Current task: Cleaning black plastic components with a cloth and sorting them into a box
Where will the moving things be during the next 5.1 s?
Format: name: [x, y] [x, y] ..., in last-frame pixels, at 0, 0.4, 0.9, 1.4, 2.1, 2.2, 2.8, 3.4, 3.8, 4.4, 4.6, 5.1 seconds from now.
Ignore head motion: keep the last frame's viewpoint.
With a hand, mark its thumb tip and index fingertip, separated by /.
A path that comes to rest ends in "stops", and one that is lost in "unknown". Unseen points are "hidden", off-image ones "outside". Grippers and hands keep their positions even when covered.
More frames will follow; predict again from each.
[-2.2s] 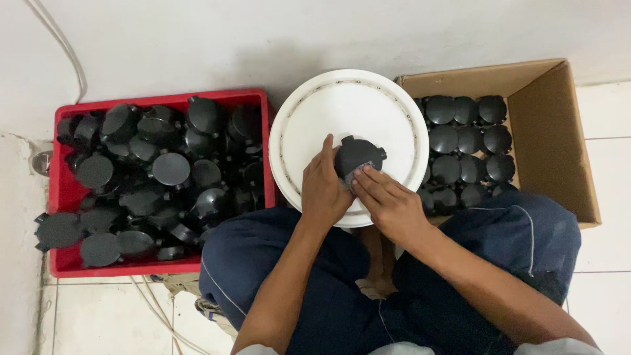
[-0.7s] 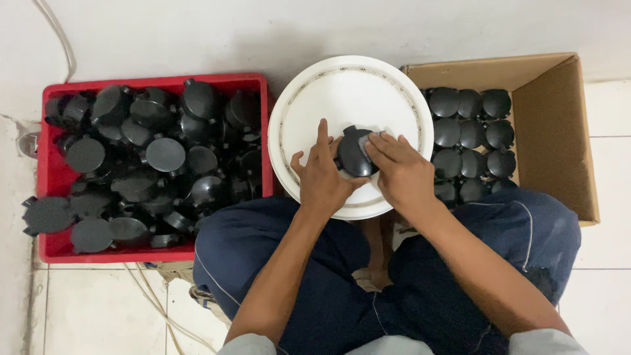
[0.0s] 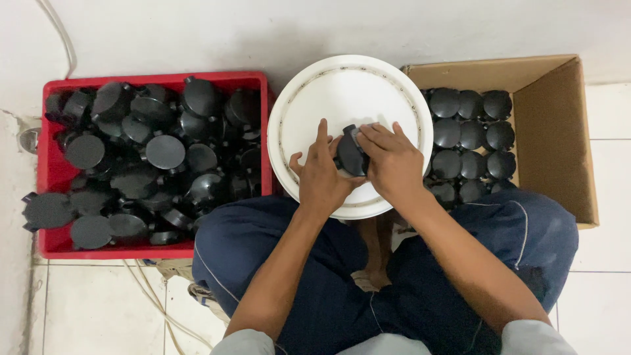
small purple patterned cloth: [361, 135] [365, 162] [352, 156] [352, 132] [343, 146] [346, 160] [349, 157] [374, 142] [356, 161] [355, 160] [366, 165] [340, 152]
left hand: [364, 182]/[322, 123] [361, 179]/[320, 122] [353, 170]/[320, 123] [363, 180]/[321, 122] [363, 174]/[319, 120] [356, 169]/[317, 120] [353, 169]/[317, 120] [367, 182]/[318, 120] [361, 176]/[318, 119] [360, 177]/[318, 120] [362, 179]/[317, 121] [358, 173]/[312, 119]
right hand: [372, 149]/[359, 137] [374, 182]/[359, 173] [357, 176]/[344, 168] [363, 151]/[348, 140] [355, 156]/[342, 151] [355, 173]/[342, 169] [353, 176]/[342, 168] [385, 156]/[374, 143] [365, 179]/[353, 169] [364, 175]/[352, 169] [374, 184]/[363, 176] [351, 162]/[340, 157]

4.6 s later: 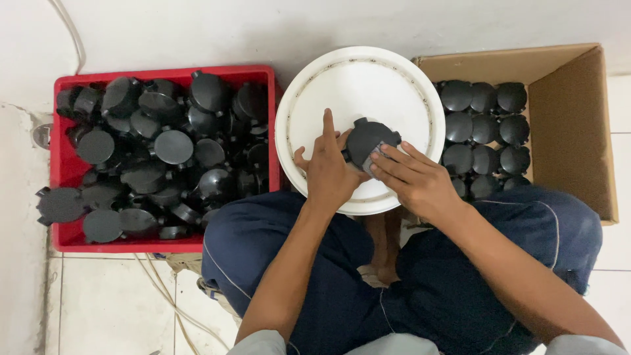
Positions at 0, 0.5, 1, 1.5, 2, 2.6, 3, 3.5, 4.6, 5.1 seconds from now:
round black plastic component: [371, 144] [365, 141] [371, 144] [372, 145] [374, 146] [376, 148] [386, 154] [390, 151] [382, 158] [382, 164]
small purple patterned cloth: [376, 159] [349, 146] [389, 157] [423, 135] [422, 151] [410, 155] [425, 135] [426, 145] [411, 161] [412, 161]
left hand: [371, 174]/[326, 114] [367, 167]/[321, 113] [375, 176]/[326, 112] [382, 175]/[373, 128] [385, 169]/[382, 132] [392, 166]/[402, 145] [406, 177]/[410, 152] [402, 171]/[388, 126] [394, 170]/[387, 140] [393, 176]/[392, 147]
right hand: [385, 178]/[373, 170] [360, 156]/[349, 151] [400, 176]/[387, 167] [434, 142]/[427, 128] [418, 142]/[420, 138] [405, 147]/[413, 154] [417, 129]/[420, 138] [426, 143]/[426, 131] [403, 156]/[409, 156] [404, 158]/[419, 165]

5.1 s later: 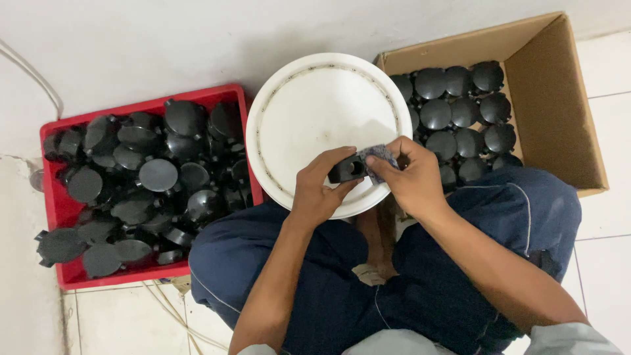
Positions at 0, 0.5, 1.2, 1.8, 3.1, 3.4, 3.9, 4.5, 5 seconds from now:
small purple patterned cloth: [380, 161] [374, 152] [376, 168] [373, 164] [369, 180] [372, 168] [382, 142] [389, 124] [380, 151]
left hand: [362, 179]/[354, 150] [364, 181]/[356, 156] [357, 180]/[345, 154] [358, 176]/[349, 152] [359, 169]/[340, 154] [356, 165]/[340, 155] [357, 170]/[342, 161] [356, 170]/[339, 156] [358, 170]/[348, 150]
right hand: [372, 159]/[387, 164] [368, 151]/[380, 153] [369, 167]/[381, 171] [365, 161]/[382, 163] [359, 170]/[371, 181] [361, 161]/[375, 173] [368, 135]/[389, 146] [379, 114]/[391, 124] [365, 145]/[384, 149]

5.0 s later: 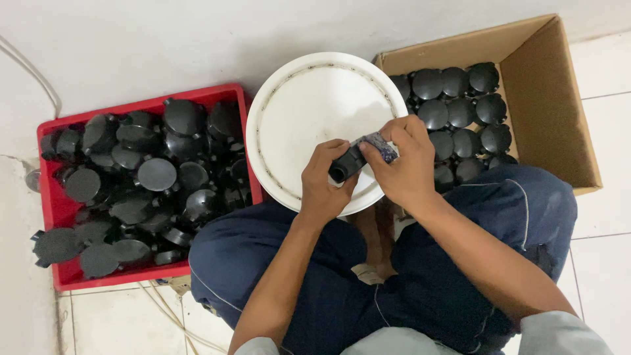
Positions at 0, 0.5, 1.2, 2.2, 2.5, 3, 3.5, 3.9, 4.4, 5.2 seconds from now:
small purple patterned cloth: [380, 148] [393, 133] [383, 145] [381, 137] [382, 148] [377, 147] [351, 159] [380, 148] [373, 139] [368, 158]
left hand: [358, 167]/[349, 147] [360, 167]/[349, 146] [357, 164]/[358, 141] [354, 162]/[353, 140] [352, 163]/[351, 140] [356, 169]/[339, 129] [356, 175]/[350, 134] [352, 173]/[345, 134] [353, 171]/[352, 142] [346, 186]/[355, 141]
right hand: [365, 142]/[384, 146] [383, 127]/[393, 132] [378, 146]/[386, 151] [377, 136]/[388, 151] [376, 144]/[390, 159] [372, 146]/[384, 146] [348, 158]/[355, 152] [372, 151]/[387, 144] [369, 145]/[381, 147] [359, 168]/[368, 156]

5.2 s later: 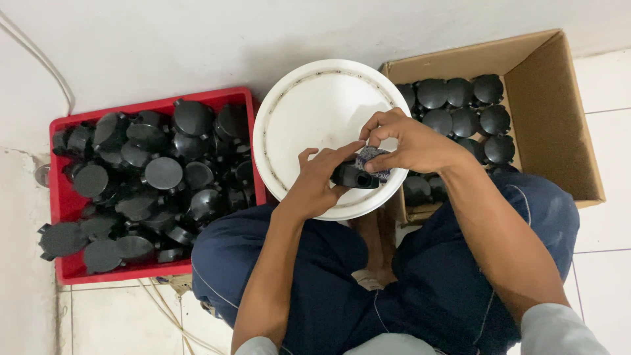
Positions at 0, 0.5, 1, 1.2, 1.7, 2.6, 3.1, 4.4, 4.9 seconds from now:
round black plastic component: [354, 174] [356, 162] [352, 163] [355, 159] [355, 163] [353, 164] [353, 159] [349, 153] [352, 154]
small purple patterned cloth: [373, 161] [384, 149] [373, 163] [391, 148] [372, 153] [373, 160] [375, 147] [370, 138] [375, 138]
left hand: [351, 188]/[361, 144] [358, 172]/[351, 140] [356, 174]/[351, 143] [356, 175]/[347, 147] [358, 178]/[354, 151] [364, 170]/[355, 141] [362, 168]/[348, 144] stops
right hand: [364, 171]/[373, 159] [383, 144]/[377, 137] [382, 157]/[370, 155] [399, 145]/[386, 138] [388, 154]/[370, 143] [385, 166]/[372, 153] [386, 162]/[378, 141] [385, 155]/[372, 142] [389, 158]/[376, 149]

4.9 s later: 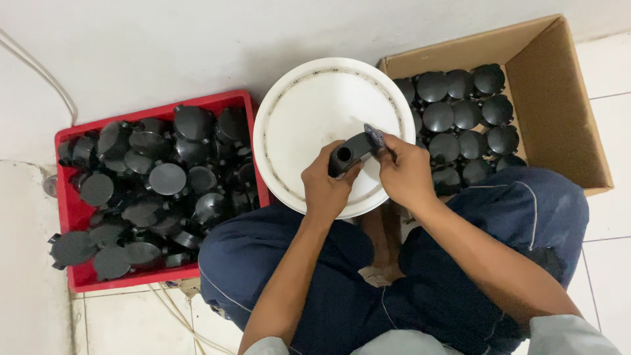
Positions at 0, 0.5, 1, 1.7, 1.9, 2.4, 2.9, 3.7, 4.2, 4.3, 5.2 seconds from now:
small purple patterned cloth: [374, 136] [362, 144] [389, 142] [397, 138] [399, 137] [375, 162] [385, 171] [404, 150] [392, 145] [381, 156] [398, 157]
left hand: [362, 163]/[345, 142] [363, 163]/[347, 140] [364, 163]/[342, 138] [358, 162]/[344, 141] [356, 162]/[343, 140] [357, 164]/[352, 143] [343, 157]/[353, 149] [355, 160]/[337, 140] [354, 163]/[351, 141] [355, 163]/[350, 142] [349, 159]/[342, 147]
right hand: [388, 155]/[376, 147] [382, 152]/[364, 134] [394, 146]/[384, 138] [402, 138]/[389, 135] [402, 138]/[402, 130] [385, 164]/[373, 157] [379, 162]/[373, 163] [403, 137]/[394, 136] [400, 145]/[387, 132] [392, 154]/[378, 146] [402, 148]/[399, 149]

